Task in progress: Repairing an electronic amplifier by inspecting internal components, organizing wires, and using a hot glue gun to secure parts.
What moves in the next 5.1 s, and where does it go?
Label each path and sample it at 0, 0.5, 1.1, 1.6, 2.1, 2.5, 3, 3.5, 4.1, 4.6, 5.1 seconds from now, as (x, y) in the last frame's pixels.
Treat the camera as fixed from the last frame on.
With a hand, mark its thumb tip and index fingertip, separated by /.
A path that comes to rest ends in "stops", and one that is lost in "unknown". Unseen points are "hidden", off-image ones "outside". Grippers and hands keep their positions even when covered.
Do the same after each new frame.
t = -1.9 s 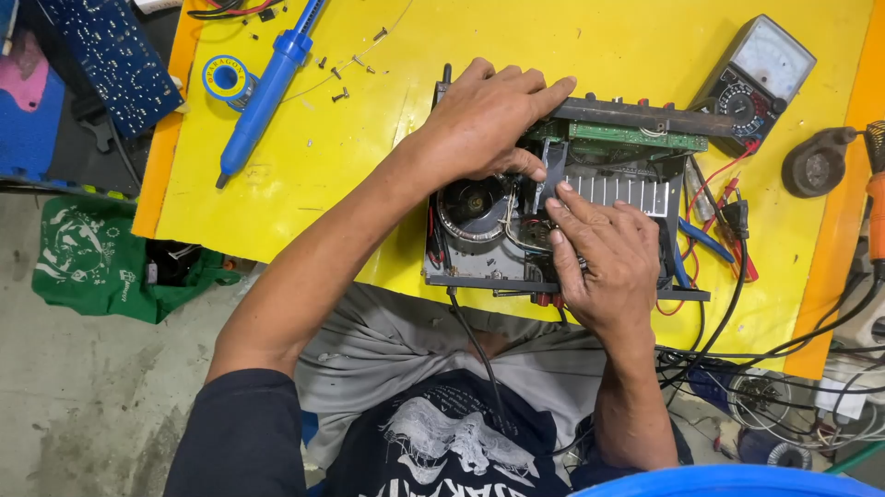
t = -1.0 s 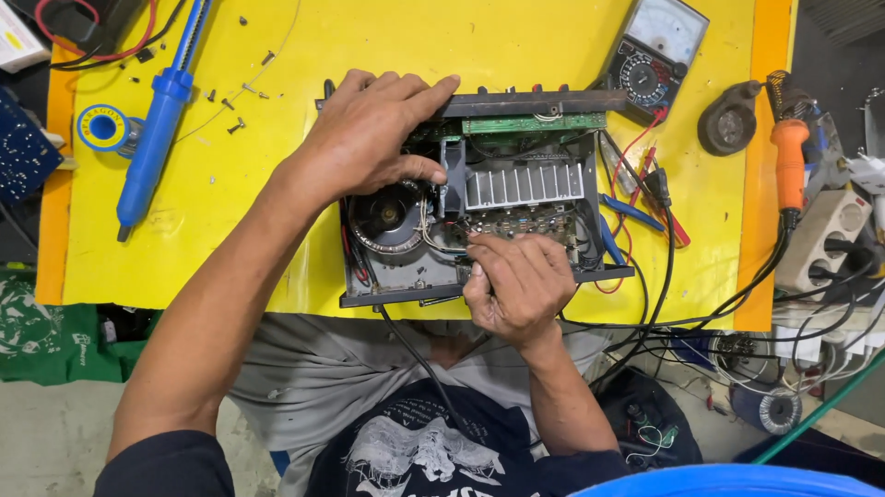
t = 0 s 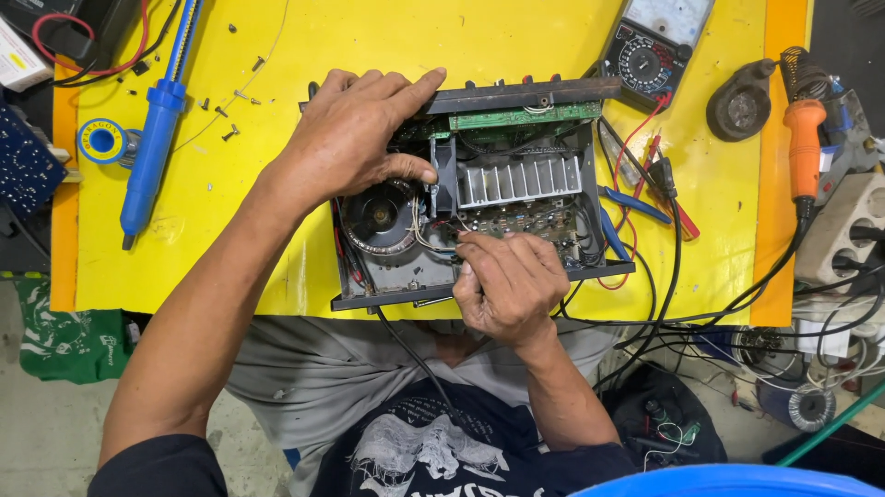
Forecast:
right hand: (472, 257)/(461, 245) (463, 261)/(454, 251) (455, 261)/(437, 214) (458, 260)/(438, 210) (461, 260)/(441, 211) (456, 258)/(442, 208) (399, 297)/(413, 227) (399, 297)/(415, 226) (399, 288)/(410, 218) (397, 272)/(415, 212) (408, 278)/(437, 261)

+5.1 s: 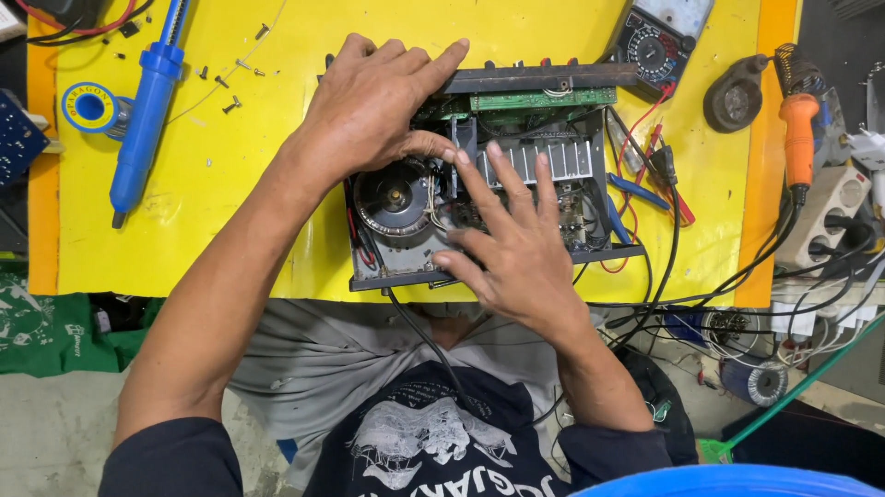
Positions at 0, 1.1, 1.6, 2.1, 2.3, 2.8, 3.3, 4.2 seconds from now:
small translucent glue tube with green label: (624, 144) (669, 144) (680, 259) (619, 157) stops
left hand: (444, 160)/(458, 41) (442, 169)/(444, 45) (446, 167)/(451, 44) (440, 168)/(442, 45) (441, 167)/(444, 44) (442, 167)/(444, 40) (447, 163)/(439, 42) (125, 20)/(115, 12)
right hand: (430, 256)/(456, 240) (677, 159)/(695, 155) (696, 290)/(721, 260) (612, 185)/(603, 149) (642, 175)/(634, 140) (420, 293)/(431, 201) (427, 287)/(439, 200) (421, 286)/(437, 202)

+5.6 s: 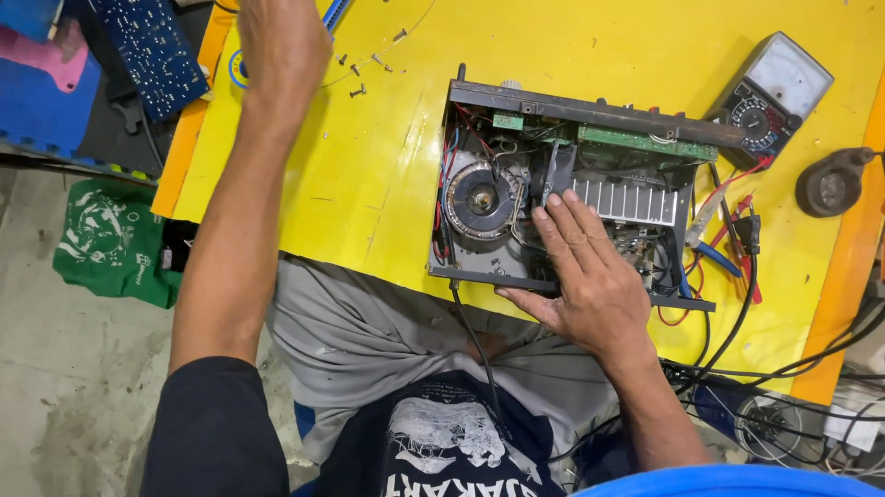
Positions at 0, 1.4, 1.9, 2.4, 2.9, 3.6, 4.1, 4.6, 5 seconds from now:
left hand: (307, 13)/(307, 7) (484, 166)/(473, 173) (455, 151)/(455, 150) (444, 155)/(436, 151) (445, 151)/(449, 148) (451, 158)/(474, 160) (447, 160)/(466, 162) (452, 162)/(456, 158) (459, 162)/(451, 160)

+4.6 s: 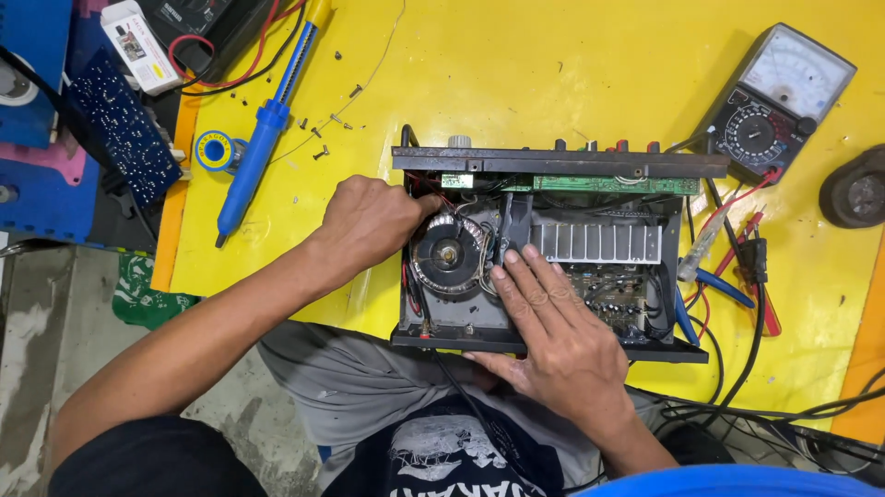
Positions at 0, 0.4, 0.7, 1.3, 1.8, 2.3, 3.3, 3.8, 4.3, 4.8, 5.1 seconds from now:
left hand: (416, 211)/(424, 203) (424, 210)/(419, 206) (417, 203)/(409, 206) (408, 223)/(414, 218) (459, 265)/(482, 225) (455, 263)/(458, 259) (482, 243)/(488, 235) (483, 246)/(487, 240) (472, 240)/(480, 233) (474, 245)/(480, 244) (476, 255)/(477, 249)
right hand: (470, 344)/(498, 265) (474, 347)/(494, 268) (472, 343)/(489, 270) (468, 347)/(487, 272) (463, 345)/(482, 270) (462, 345)/(483, 271) (464, 344)/(482, 271) (509, 303)/(504, 268) (503, 273)/(507, 259) stops

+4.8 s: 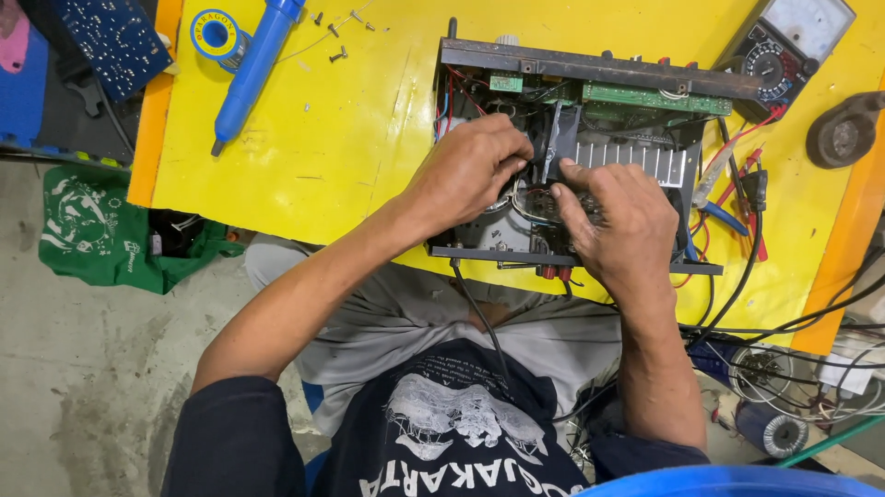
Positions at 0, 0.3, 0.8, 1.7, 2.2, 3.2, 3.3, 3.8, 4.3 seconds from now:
left hand: (520, 163)/(527, 163) (521, 174)/(522, 169) (524, 174)/(520, 187) (525, 183)/(526, 194) (538, 176)/(546, 172) (532, 170)/(537, 164) (531, 170)/(539, 164) (526, 162)/(549, 144) (537, 157)/(549, 149)
right hand: (557, 184)/(565, 174) (560, 184)/(565, 176) (560, 188)/(566, 176) (564, 191)/(569, 176) (558, 188)/(564, 173) (536, 176)/(541, 169) (537, 178)/(538, 170) (560, 199)/(551, 184) (545, 206)/(533, 200)

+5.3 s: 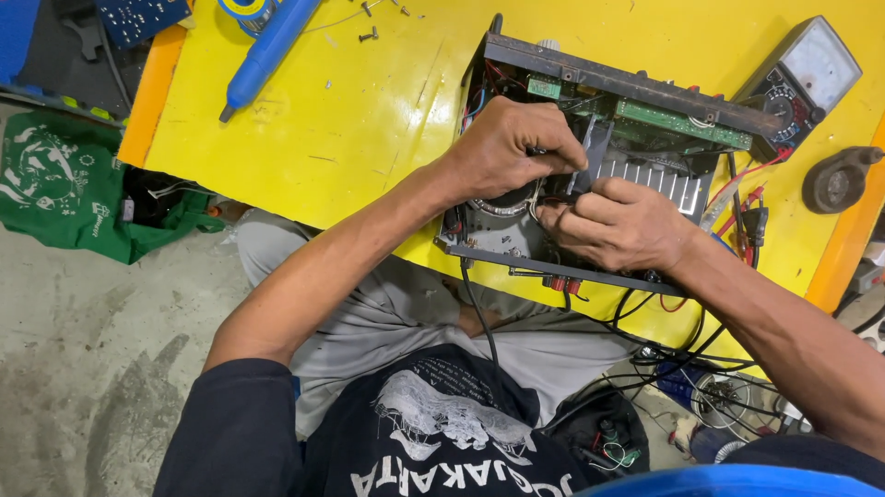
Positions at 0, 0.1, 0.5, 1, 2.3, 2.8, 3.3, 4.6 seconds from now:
left hand: (575, 161)/(580, 170) (575, 161)/(579, 169) (574, 160)/(580, 168) (574, 161)/(580, 169) (572, 165)/(580, 172) (570, 166)/(579, 171) (572, 168)/(582, 170) (556, 171)/(581, 159)
right hand: (548, 229)/(561, 217) (547, 224)/(559, 216) (547, 217)/(553, 211) (546, 219)/(549, 209) (556, 236)/(548, 220) (548, 228)/(541, 215) (547, 221)/(544, 215) (558, 208)/(549, 202)

